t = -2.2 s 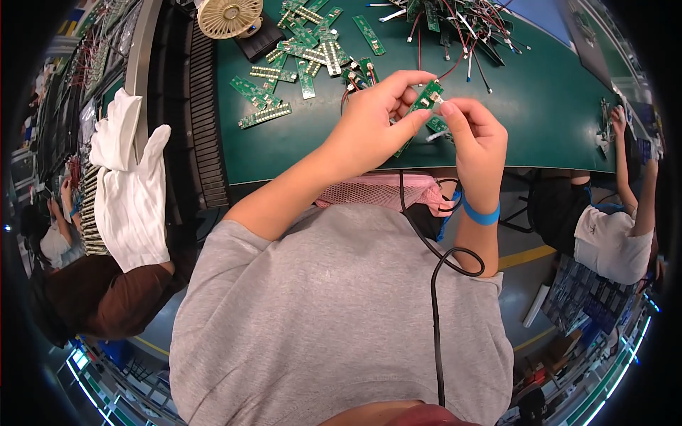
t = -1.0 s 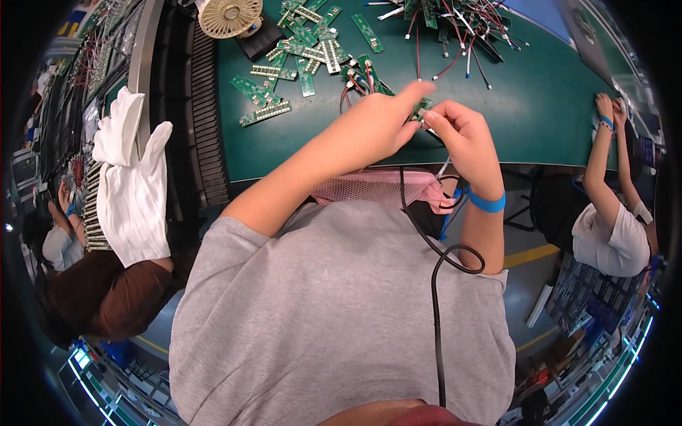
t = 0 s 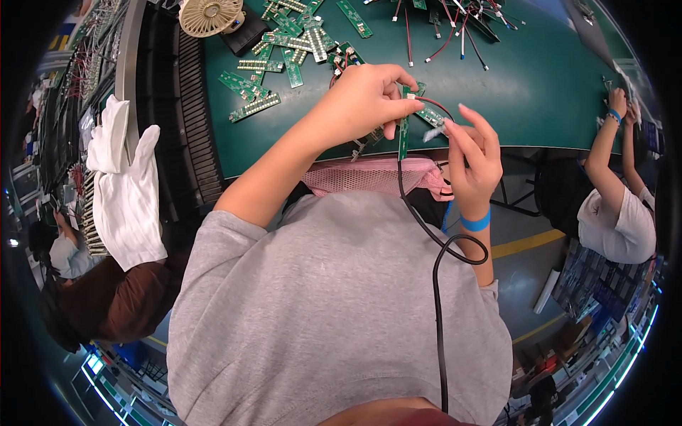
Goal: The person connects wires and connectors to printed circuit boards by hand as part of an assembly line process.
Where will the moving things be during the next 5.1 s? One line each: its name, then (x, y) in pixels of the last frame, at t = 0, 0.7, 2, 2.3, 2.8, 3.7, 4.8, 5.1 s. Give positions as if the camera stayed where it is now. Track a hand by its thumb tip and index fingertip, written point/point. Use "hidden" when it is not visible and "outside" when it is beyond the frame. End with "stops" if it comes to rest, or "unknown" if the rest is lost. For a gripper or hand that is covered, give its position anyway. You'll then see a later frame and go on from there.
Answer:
narrow green circuit board: (404, 126) (414, 120) (420, 119) (420, 121) (417, 120) (411, 119) (392, 117) (392, 117)
green circuit board with wires and ribbon cable: (429, 115) (456, 115) (438, 105) (438, 107) (436, 106) (439, 101) (396, 69) (396, 69)
left hand: (420, 106)/(411, 93) (417, 95)/(415, 86) (412, 117)/(415, 100) (411, 119)/(415, 103) unknown
right hand: (453, 139)/(447, 121) (479, 122)/(474, 113) (437, 127)/(439, 131) (434, 129)/(442, 136) (434, 128)/(442, 136) (426, 129)/(431, 130) outside outside

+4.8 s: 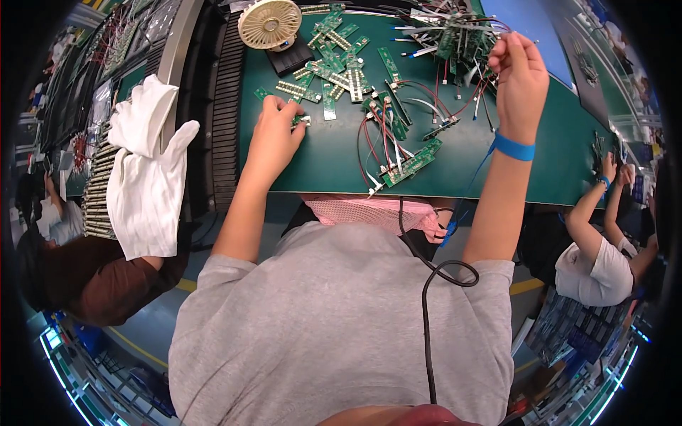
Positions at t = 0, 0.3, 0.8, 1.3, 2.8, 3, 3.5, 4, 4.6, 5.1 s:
narrow green circuit board: hidden hidden hidden hidden hidden hidden (339, 74) (388, 87) (433, 141) (433, 144)
green circuit board with wires and ribbon cable: hidden (466, 43) (537, 41) (505, 185) (468, 158) (467, 158) (464, 145) (473, 161) hidden hidden
left hand: (302, 126)/(297, 111) (326, 108)/(317, 98) (382, 76)/(390, 66) (347, 77)/(358, 65) (329, 101)/(349, 89) (327, 97)/(343, 84) (333, 77)/(334, 67) (395, 87)/(385, 77) (426, 146)/(434, 125) (423, 161)/(442, 133)
right hand: (513, 39)/(502, 37) (514, 37)/(502, 38) (595, 71)/(584, 65) (564, 132)/(546, 141) (472, 125)/(462, 112) (476, 127)/(465, 115) (503, 129)/(500, 118) (530, 121)/(523, 109) (447, 142)/(448, 149) (446, 147)/(450, 158)

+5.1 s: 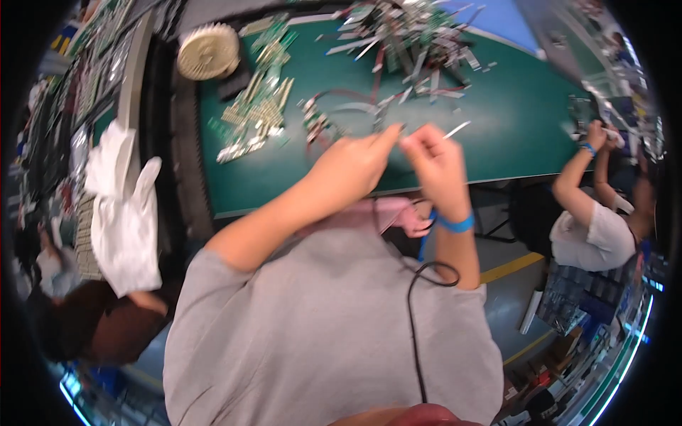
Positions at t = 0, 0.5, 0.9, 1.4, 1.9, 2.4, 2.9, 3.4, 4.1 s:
narrow green circuit board: (388, 138) (388, 140) (386, 137) (383, 133) (396, 144) (395, 142) (397, 144) stops
green circuit board with wires and ribbon cable: hidden hidden (394, 175) (398, 143) (416, 146) (423, 185) (413, 191) stops
left hand: (380, 157)/(395, 125) (381, 150)/(384, 127) (382, 152)/(381, 131) (389, 142)/(380, 125) (408, 158)/(400, 137) (384, 118)/(385, 115) (383, 126)/(391, 123) (383, 126)/(391, 126) (386, 133)/(389, 131)
right hand: (402, 139)/(409, 149) (394, 144)/(400, 149) (392, 136)/(401, 140) (415, 128)/(419, 130) (442, 116)/(431, 110) (427, 138)/(422, 143) (417, 149)/(409, 155) (417, 149)/(410, 157) (412, 154)/(407, 159)

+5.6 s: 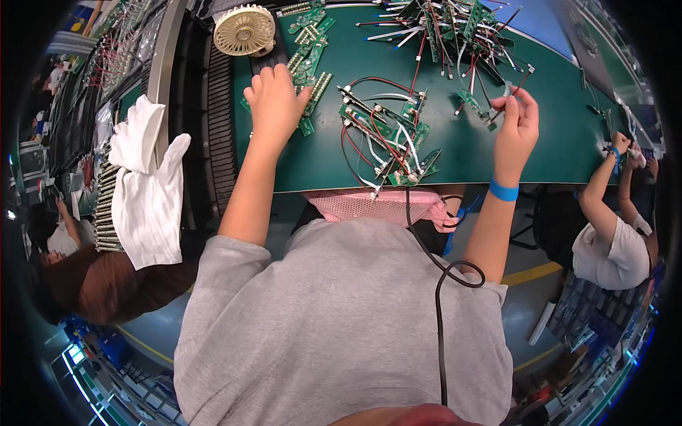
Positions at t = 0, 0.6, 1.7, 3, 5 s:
narrow green circuit board: hidden (353, 97) (440, 124) (424, 136) hidden
green circuit board with wires and ribbon cable: (476, 109) (460, 123) hidden (451, 140) hidden
left hand: (306, 87)/(290, 83) (352, 84)/(359, 72) (433, 133)/(441, 108) (437, 119)/(433, 106) unknown
right hand: (509, 97)/(513, 89) (474, 105)/(461, 99) (450, 116)/(446, 127) (481, 164)/(476, 149) unknown

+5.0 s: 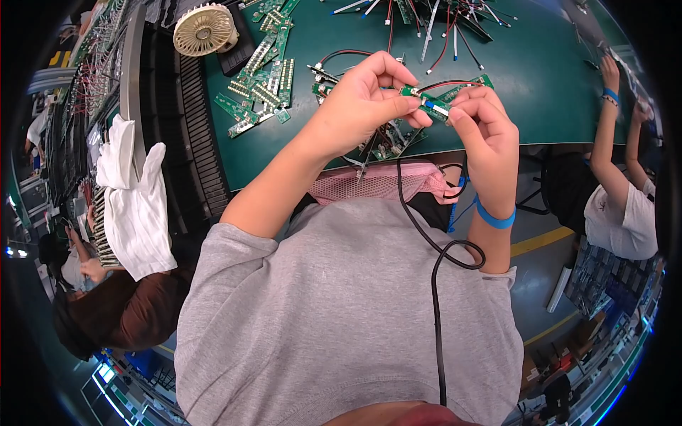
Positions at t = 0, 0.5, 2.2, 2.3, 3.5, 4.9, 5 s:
green circuit board with wires and ribbon cable: hidden (465, 88) (414, 95) (414, 95) hidden hidden hidden
narrow green circuit board: hidden hidden (274, 91) (274, 91) (411, 83) (435, 93) (436, 94)
green circuit board with wires and ribbon cable: hidden hidden (502, 54) (497, 73) hidden (512, 120) (508, 114)

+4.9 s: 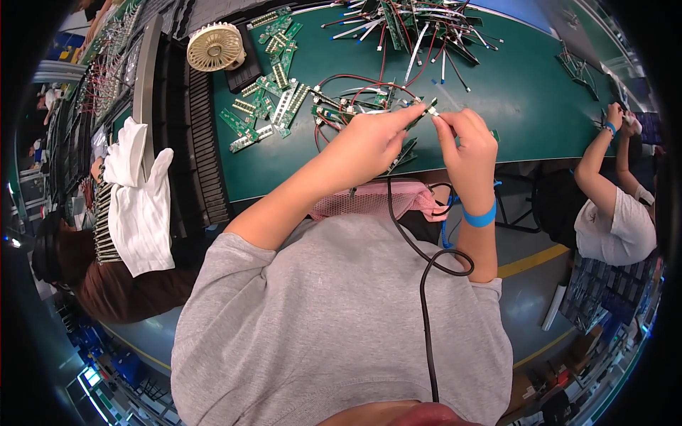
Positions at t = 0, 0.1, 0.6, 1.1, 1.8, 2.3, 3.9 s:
narrow green circuit board: (421, 114) (422, 115) (415, 143) (409, 163) (419, 132) (415, 113) (415, 139)
green circuit board with wires and ribbon cable: (493, 136) (489, 131) (478, 121) (489, 140) (470, 120) (442, 150) (461, 124)
left hand: (401, 137)/(420, 108) (399, 140)/(421, 111) (397, 157)/(419, 130) (418, 142)/(413, 128) (440, 112)/(434, 108) (424, 91)/(426, 82) (398, 133)/(405, 121)
right hand: (437, 123)/(443, 122) (435, 124)/(442, 124) (431, 141)/(438, 139) (435, 138)/(436, 132) (433, 123)/(431, 109) (449, 121)/(445, 123) (442, 148)/(437, 159)

